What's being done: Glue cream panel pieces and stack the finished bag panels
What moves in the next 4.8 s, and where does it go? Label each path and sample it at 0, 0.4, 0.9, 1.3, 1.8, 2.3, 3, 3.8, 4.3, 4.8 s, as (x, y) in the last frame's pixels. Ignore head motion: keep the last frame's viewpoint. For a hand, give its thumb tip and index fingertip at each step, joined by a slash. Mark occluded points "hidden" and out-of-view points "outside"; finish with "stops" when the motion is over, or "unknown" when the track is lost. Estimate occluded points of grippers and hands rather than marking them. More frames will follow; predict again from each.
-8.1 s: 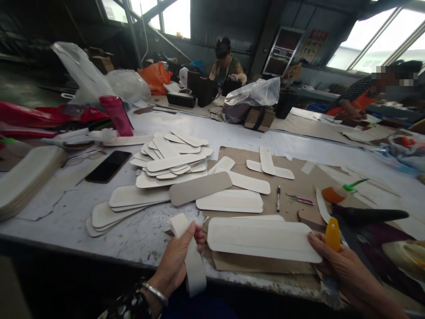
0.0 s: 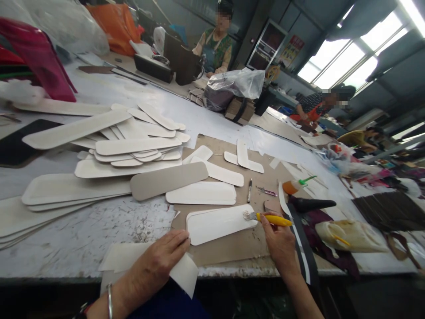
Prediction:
yellow-handled glue brush: (270, 219) (265, 225) (226, 245) (248, 234) (271, 225) (269, 230) (232, 245) (215, 242) (220, 238) (240, 235)
bunch of thin white strips: (159, 264) (157, 266) (152, 265) (157, 264) (156, 265) (153, 264) (159, 261) (173, 268) (173, 276) (195, 286)
thin white strip: hidden hidden hidden hidden hidden hidden hidden hidden (197, 243) (228, 262)
left hand: (175, 248)/(192, 243) (172, 249)/(191, 243) (170, 249)/(191, 243) (176, 249)/(192, 243) (173, 249)/(191, 243) (167, 249)/(189, 243) (167, 248)/(188, 242) (202, 249)/(193, 276) (199, 255)/(199, 258) (198, 293)/(200, 298)
right hand: (263, 215)/(264, 216) (259, 220)/(259, 218) (221, 242)/(218, 234) (234, 231)/(236, 227) (264, 221)/(265, 219) (259, 226)/(259, 220) (232, 239)/(228, 231) (200, 249)/(200, 251) (201, 244)/(202, 249) (226, 237)/(226, 243)

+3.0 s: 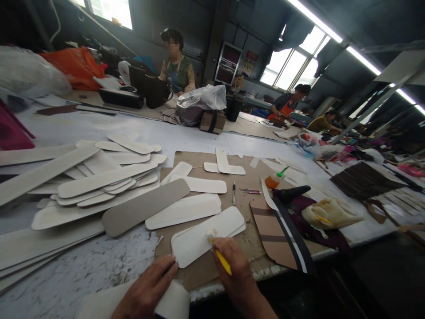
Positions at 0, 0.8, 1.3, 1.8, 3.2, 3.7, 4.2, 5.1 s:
yellow-handled glue brush: (220, 256) (200, 258) (204, 253) (227, 243) (195, 236) stops
bunch of thin white strips: (146, 300) (156, 301) (158, 312) (190, 315) (174, 312) (179, 307) stops
thin white strip: hidden hidden (181, 265) (219, 275) (216, 266) stops
left hand: (155, 281)/(177, 267) (184, 271)/(182, 304) (181, 278)/(188, 281) outside (168, 280)/(178, 278) (173, 278)/(181, 271) (167, 278)/(180, 272) (166, 280)/(181, 273)
right hand: (220, 250)/(214, 243) (183, 271)/(188, 273) (183, 265)/(190, 270) (212, 249)/(216, 255) (196, 238)/(195, 238) (200, 236)/(197, 240) (199, 239)/(198, 241) (199, 235)/(196, 239)

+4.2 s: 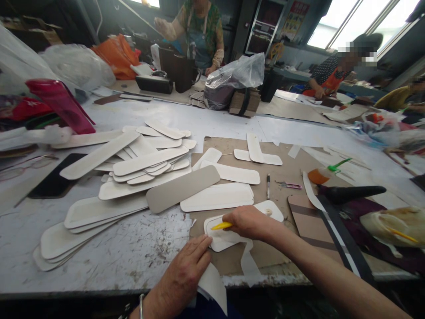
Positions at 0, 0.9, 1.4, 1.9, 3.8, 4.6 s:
yellow-handled glue brush: (227, 225) (224, 225) (226, 225) (229, 226) (293, 204) (302, 213)
cream rounded panel: (243, 227) (243, 227) (243, 227) (243, 227) (245, 229) (233, 231)
bunch of thin white strips: (212, 287) (212, 287) (216, 283) (217, 278) (212, 271) (176, 266)
thin white strip: (249, 261) (247, 259) (247, 260) (248, 260) (244, 231) (236, 230)
left hand: (201, 259)/(212, 256) (200, 260)/(213, 256) (200, 259)/(213, 256) (200, 256)/(215, 247) (201, 257)/(212, 249) (186, 229)/(191, 220)

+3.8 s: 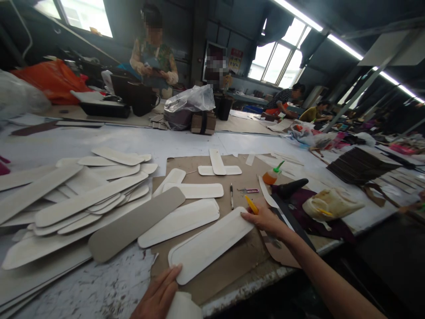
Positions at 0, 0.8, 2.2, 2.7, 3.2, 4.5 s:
yellow-handled glue brush: (253, 206) (256, 214) (231, 235) (257, 224) (243, 239) (244, 243)
cream rounded panel: (212, 245) (201, 247) (23, 232) stops
bunch of thin white strips: (183, 307) outside outside outside hidden outside
thin white strip: (214, 246) (201, 249) hidden hidden hidden hidden
left hand: (169, 295)/(181, 281) (141, 267)/(152, 253) (160, 299)/(179, 278) (159, 302)/(177, 280) unknown
right hand: (243, 211)/(248, 215) (239, 220)/(245, 222) (218, 232)/(224, 235) (245, 222)/(247, 223) (235, 241)/(232, 233) (240, 239)/(238, 236)

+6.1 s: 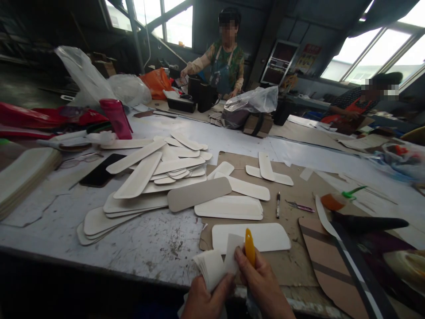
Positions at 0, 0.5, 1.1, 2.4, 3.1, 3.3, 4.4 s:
yellow-handled glue brush: (250, 250) (256, 239) (227, 231) (285, 234) (276, 232) (275, 232) (313, 245)
bunch of thin white strips: (210, 270) (212, 275) (216, 283) (207, 268) (201, 270) (200, 271) (190, 270)
thin white strip: (233, 251) (255, 269) (257, 277) (244, 242) (239, 241) (239, 241) (245, 244)
right hand: (237, 249)/(236, 259) (244, 242)/(252, 252) (227, 238)/(232, 241) (281, 236)/(284, 242) (272, 232)/(276, 236) (271, 232)/(276, 237) (294, 237)/(298, 253)

